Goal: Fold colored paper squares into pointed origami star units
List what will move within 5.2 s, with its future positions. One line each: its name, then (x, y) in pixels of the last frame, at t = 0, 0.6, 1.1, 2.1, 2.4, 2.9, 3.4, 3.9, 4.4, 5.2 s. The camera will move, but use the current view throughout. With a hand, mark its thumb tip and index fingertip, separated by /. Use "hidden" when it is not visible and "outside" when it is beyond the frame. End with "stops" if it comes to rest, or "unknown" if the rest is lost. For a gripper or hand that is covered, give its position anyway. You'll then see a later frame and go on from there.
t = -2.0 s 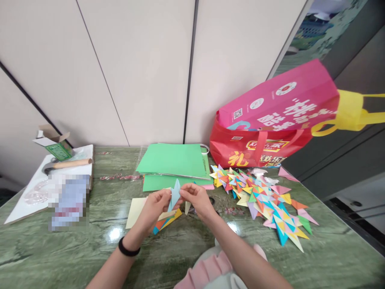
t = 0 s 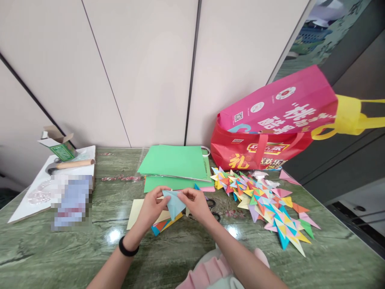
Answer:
light blue origami piece: (174, 203) (169, 200) (169, 204) (168, 205) (168, 207) (168, 209) (169, 207) (174, 205) stops
left hand: (174, 197)/(172, 192) (168, 192)/(164, 188) (175, 198)/(172, 194) (176, 198)/(173, 195) (176, 199)/(174, 196) (176, 199)/(172, 198) (177, 198)/(174, 199) (176, 196)/(176, 195) (177, 196)/(175, 194) (178, 199)/(173, 194)
right hand: (178, 194)/(177, 197) (179, 193)/(176, 189) (175, 204)/(175, 197) (175, 202)/(174, 195) (176, 200)/(174, 195) (175, 202)/(170, 193) (175, 201)/(172, 196) (180, 196)/(179, 195) (181, 196)/(178, 190) (176, 196)/(177, 196)

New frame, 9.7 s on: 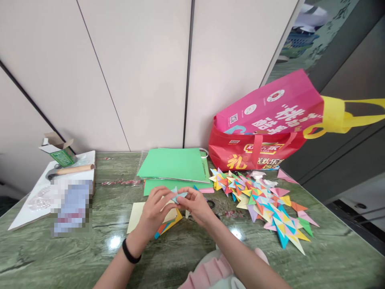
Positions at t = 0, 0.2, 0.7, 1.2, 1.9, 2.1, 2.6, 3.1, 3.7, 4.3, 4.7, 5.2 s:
light blue origami piece: (177, 195) (174, 193) (172, 196) (178, 196) (172, 207) (173, 205) (174, 197) (181, 189) (200, 177) (185, 193) stops
stack of paper squares with pale yellow top: (153, 216) (153, 216) (153, 216) (153, 216) (153, 216) (153, 216) (153, 216) (153, 216) (153, 216) (158, 209) (159, 209) (160, 206)
left hand: (174, 202)/(176, 195) (174, 199)/(166, 182) (174, 199)/(171, 196) (176, 200)/(176, 200) (177, 203)/(171, 210) (176, 202)/(172, 207) (177, 202)/(174, 207) (174, 207)/(173, 202) (159, 223)/(165, 193) (160, 215)/(162, 190) stops
right hand: (178, 198)/(178, 194) (178, 197)/(181, 192) (175, 202)/(178, 194) (175, 201)/(178, 202) (171, 211)/(177, 211) (171, 208)/(174, 207) (173, 205)/(175, 200) (182, 191)/(182, 192) (204, 176)/(204, 173) (190, 195)/(185, 192) (185, 199)/(180, 199) (182, 215)/(176, 214)

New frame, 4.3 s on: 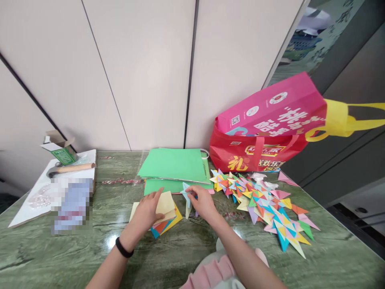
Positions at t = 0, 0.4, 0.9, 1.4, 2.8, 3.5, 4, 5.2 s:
red paper square: hidden hidden hidden hidden (165, 216) (171, 204) (172, 208) (164, 220)
stack of paper squares with pale yellow top: (159, 209) (159, 209) (161, 206) (160, 206) (158, 206) (152, 211) (135, 215) (135, 215)
left hand: (160, 215)/(163, 190) (158, 218)/(163, 191) (158, 217)/(163, 189) (159, 212)/(162, 188) (156, 212)/(167, 193) (170, 218)/(174, 209) (172, 216)/(173, 214) (159, 193)/(162, 195)
right hand: (190, 195)/(186, 193) (185, 200)/(181, 199) (182, 216)/(176, 214) (177, 218)/(175, 211) (176, 214)/(177, 206) (171, 213)/(171, 208) (168, 215)/(170, 207) (170, 221)/(170, 200)

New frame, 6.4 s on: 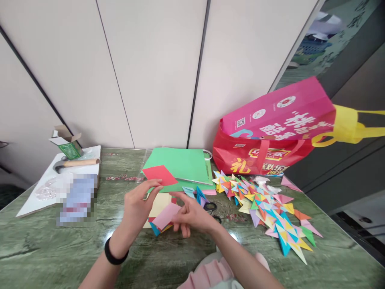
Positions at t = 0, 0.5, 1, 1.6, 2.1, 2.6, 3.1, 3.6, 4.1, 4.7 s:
red paper square: (159, 176) (177, 189) (178, 194) (175, 195) (175, 192) (177, 193) stops
pink paper square: (167, 216) (170, 224) stops
left hand: (160, 187)/(162, 187) (171, 194)/(170, 196) (178, 200)/(175, 188) (178, 204)/(178, 192) (175, 199)/(174, 183) (177, 195)/(175, 190) (177, 195)/(174, 188) stops
right hand: (173, 220)/(170, 197) (178, 203)/(181, 189) (182, 194)/(185, 197) (177, 202)/(181, 201) (179, 199)/(181, 202) (180, 196)/(184, 198) (180, 198)/(181, 189) stops

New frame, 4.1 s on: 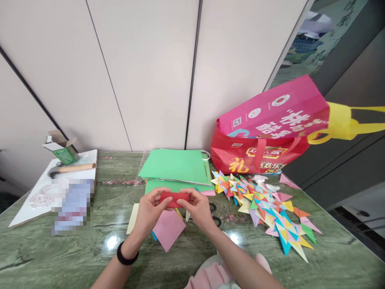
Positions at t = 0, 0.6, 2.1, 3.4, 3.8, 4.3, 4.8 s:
red paper square: (174, 199) (175, 199) (175, 203) (177, 200) (177, 199) (165, 190) (180, 204)
left hand: (175, 197)/(171, 192) (175, 197)/(171, 191) (177, 201)/(174, 191) (180, 206)/(180, 206) (179, 205)/(178, 202) (169, 196)/(167, 195) (182, 208)/(181, 208)
right hand: (178, 201)/(180, 194) (179, 201)/(181, 193) (180, 197)/(179, 201) (175, 211)/(179, 195) (178, 207)/(179, 194) (185, 195)/(189, 189) (176, 205)/(179, 200)

